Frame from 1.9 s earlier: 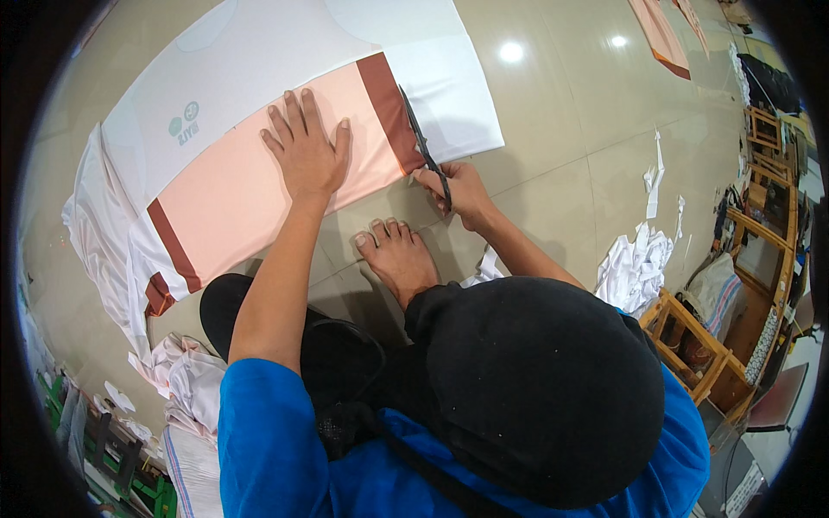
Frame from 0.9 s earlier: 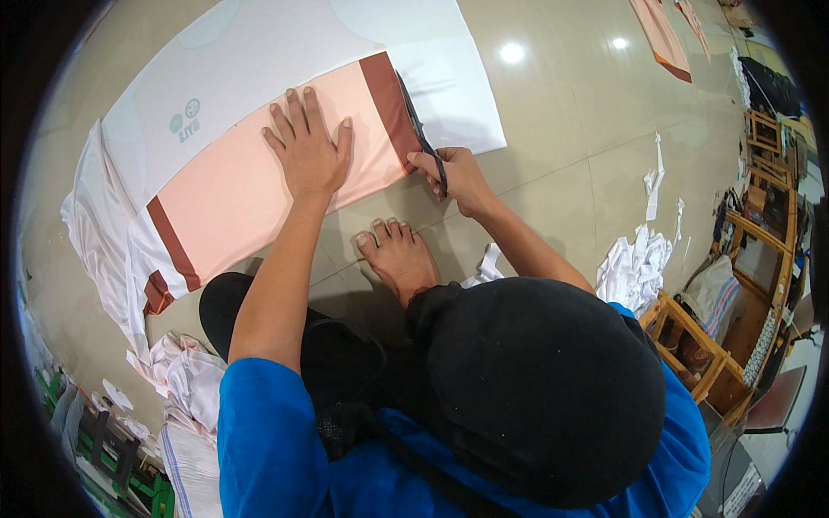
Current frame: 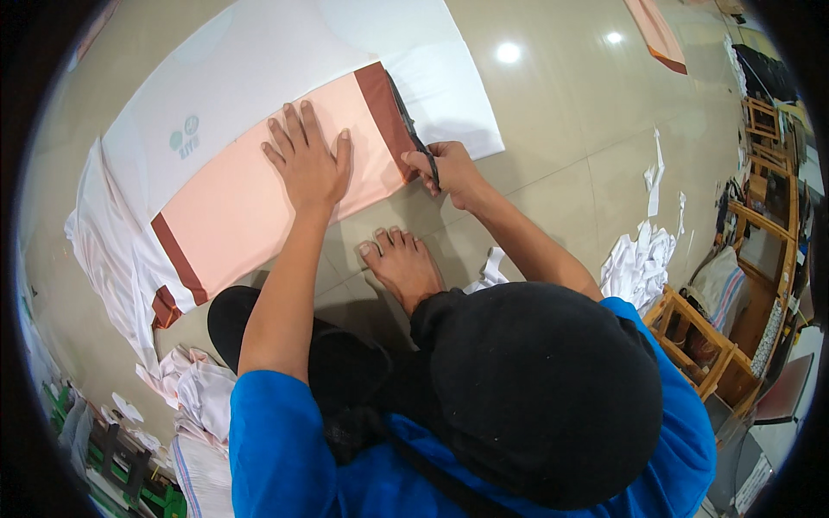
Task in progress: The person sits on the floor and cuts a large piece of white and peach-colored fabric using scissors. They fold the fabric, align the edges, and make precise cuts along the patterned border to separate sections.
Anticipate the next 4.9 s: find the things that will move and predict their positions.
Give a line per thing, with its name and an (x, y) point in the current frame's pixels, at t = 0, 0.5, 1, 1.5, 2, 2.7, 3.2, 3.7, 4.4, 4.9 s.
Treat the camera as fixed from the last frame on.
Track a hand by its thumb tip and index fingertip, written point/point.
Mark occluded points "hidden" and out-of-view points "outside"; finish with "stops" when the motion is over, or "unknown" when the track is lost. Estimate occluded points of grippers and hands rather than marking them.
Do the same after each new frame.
black scissors: (412, 132) (408, 123) (407, 121) (405, 117) (404, 112) (403, 113) (428, 89) (444, 63) stops
right hand: (406, 154)/(415, 173) (400, 142)/(416, 161) (398, 143)/(417, 162) (397, 139)/(413, 154) (394, 135)/(410, 148) (391, 134)/(406, 146) (428, 107)/(447, 117) (461, 85)/(479, 84) (466, 79)/(483, 75) (466, 81)/(484, 77)

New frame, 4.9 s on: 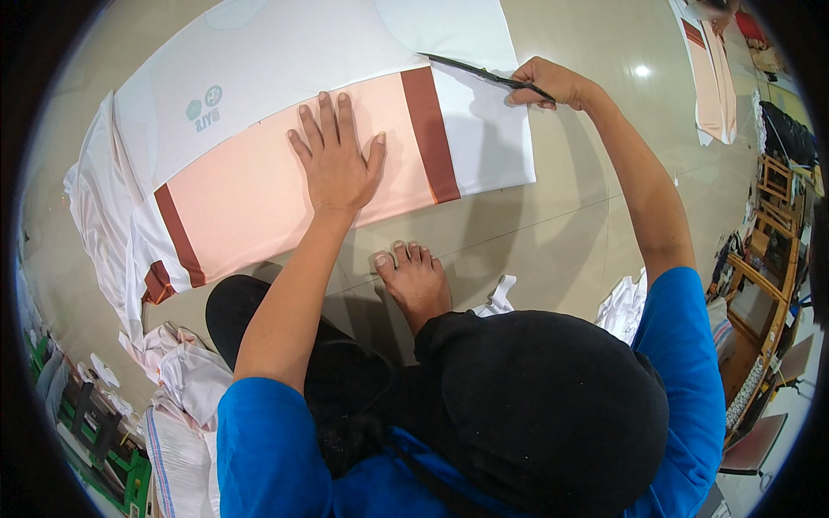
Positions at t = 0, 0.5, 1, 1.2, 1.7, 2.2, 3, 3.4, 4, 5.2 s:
black scissors: (497, 79) (487, 81) (477, 78) (476, 79) (472, 85) (463, 82) (455, 85) (449, 84) (439, 79) (427, 75)
right hand: (511, 104)/(529, 103) (499, 106)/(522, 110) (491, 103)/(511, 108) (491, 105)/(511, 109) (482, 113)/(502, 116) (472, 109)/(492, 116) (462, 112)/(478, 119) (450, 109)/(470, 119) (442, 105)/(464, 113) (422, 98)/(440, 111)

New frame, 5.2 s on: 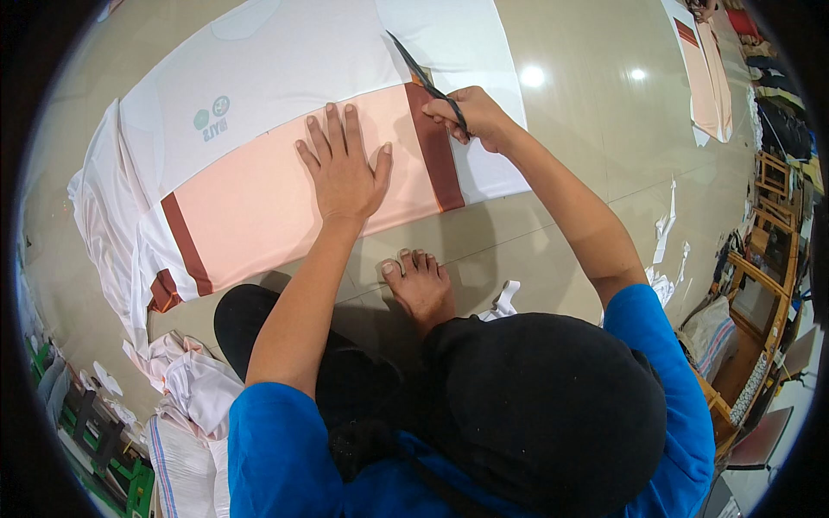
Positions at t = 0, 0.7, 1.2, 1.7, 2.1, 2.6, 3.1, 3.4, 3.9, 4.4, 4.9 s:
black scissors: (430, 87) (421, 84) (413, 79) (408, 76) (403, 71) (398, 64) (395, 59) (394, 61) (389, 50) (387, 48) (384, 36)
right hand: (425, 109)/(443, 121) (413, 105)/(429, 118) (405, 100)/(417, 112) (398, 96)/(411, 109) (391, 89)/(405, 102) (388, 84)/(401, 98) (382, 77)/(397, 91) (380, 78)/(395, 90) (372, 65)/(385, 78) (369, 66)/(381, 77) (366, 54)/(379, 66)

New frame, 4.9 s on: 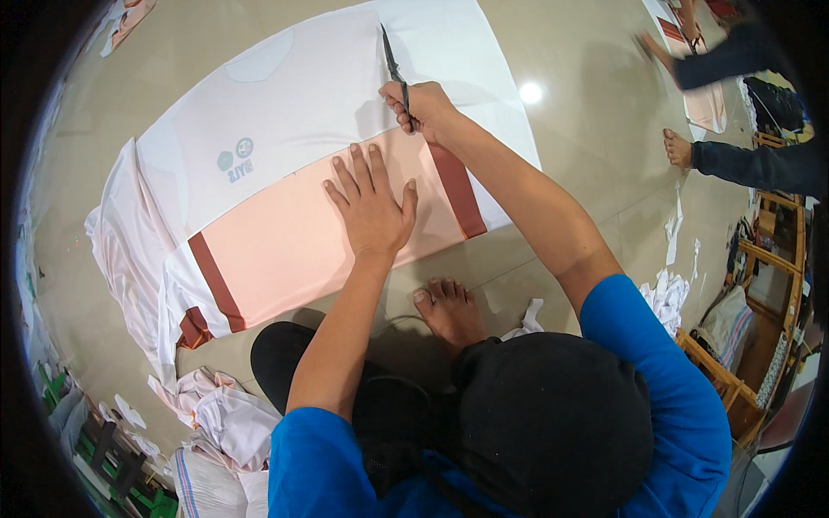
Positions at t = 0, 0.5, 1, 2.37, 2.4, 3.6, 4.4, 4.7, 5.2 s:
black scissors: (395, 75) (392, 69) (390, 66) (385, 48) (385, 52) hidden (552, 276) (546, 279) (545, 301)
right hand: (381, 93)/(393, 104) (376, 86)/(388, 97) (373, 82)/(384, 91) (365, 61)/(374, 70) (365, 61)/(374, 69) (424, 304)/(424, 286) (428, 292)/(429, 279) (427, 294)/(428, 281) (446, 139)/(464, 127)

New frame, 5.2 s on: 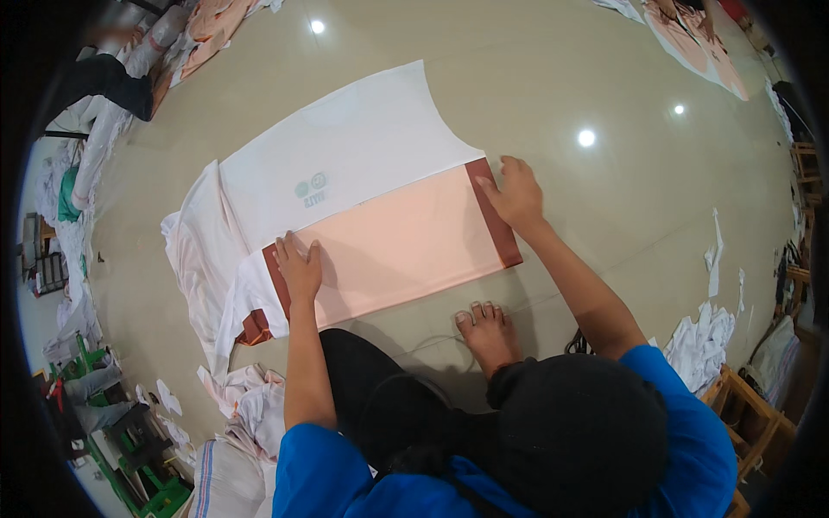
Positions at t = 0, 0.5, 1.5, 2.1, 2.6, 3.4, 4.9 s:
large white and peach printed fabric: (330, 214) (337, 204) (422, 177) (422, 177) (422, 178) (420, 171) (408, 182)
left hand: (317, 244)/(287, 231) (334, 234)/(298, 221) (329, 182)/(312, 167) (322, 135)/(301, 116) (362, 199)/(351, 197) (359, 196)/(351, 195) (442, 224)/(412, 194)
right hand: (489, 181)/(505, 170) (487, 154)/(498, 152) (528, 92)/(527, 78) (516, 66)/(527, 47) (473, 153)/(471, 141) (465, 150)/(466, 147) (498, 254)/(518, 216)

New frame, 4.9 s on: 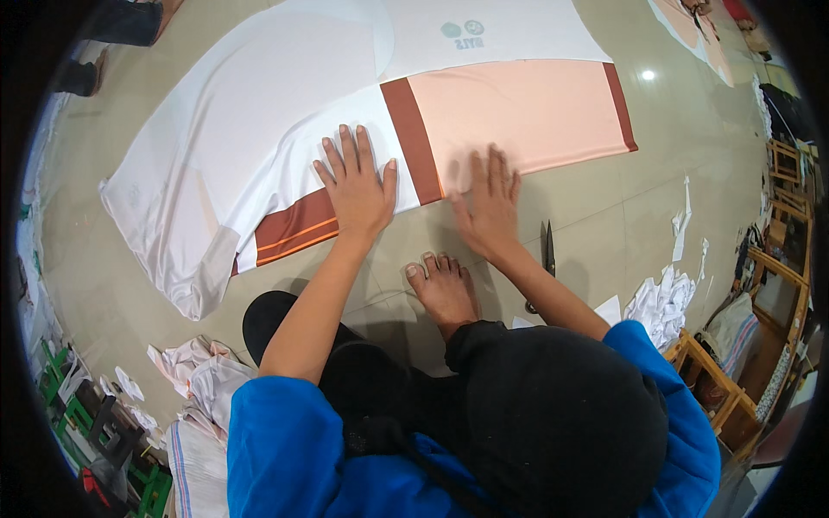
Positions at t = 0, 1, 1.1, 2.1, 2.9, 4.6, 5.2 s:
black scissors: (548, 255) (547, 275) (549, 276) (504, 287) (439, 259) stops
left hand: (391, 163)/(356, 129) (396, 165)/(360, 131) (396, 165)/(360, 132) (383, 144)/(369, 108) unknown
right hand: (454, 197)/(479, 156) (537, 303)/(551, 297) (538, 303)/(551, 297) (488, 307)/(493, 305) (451, 263)/(450, 290) (431, 267)/(440, 285) (432, 268)/(440, 285)

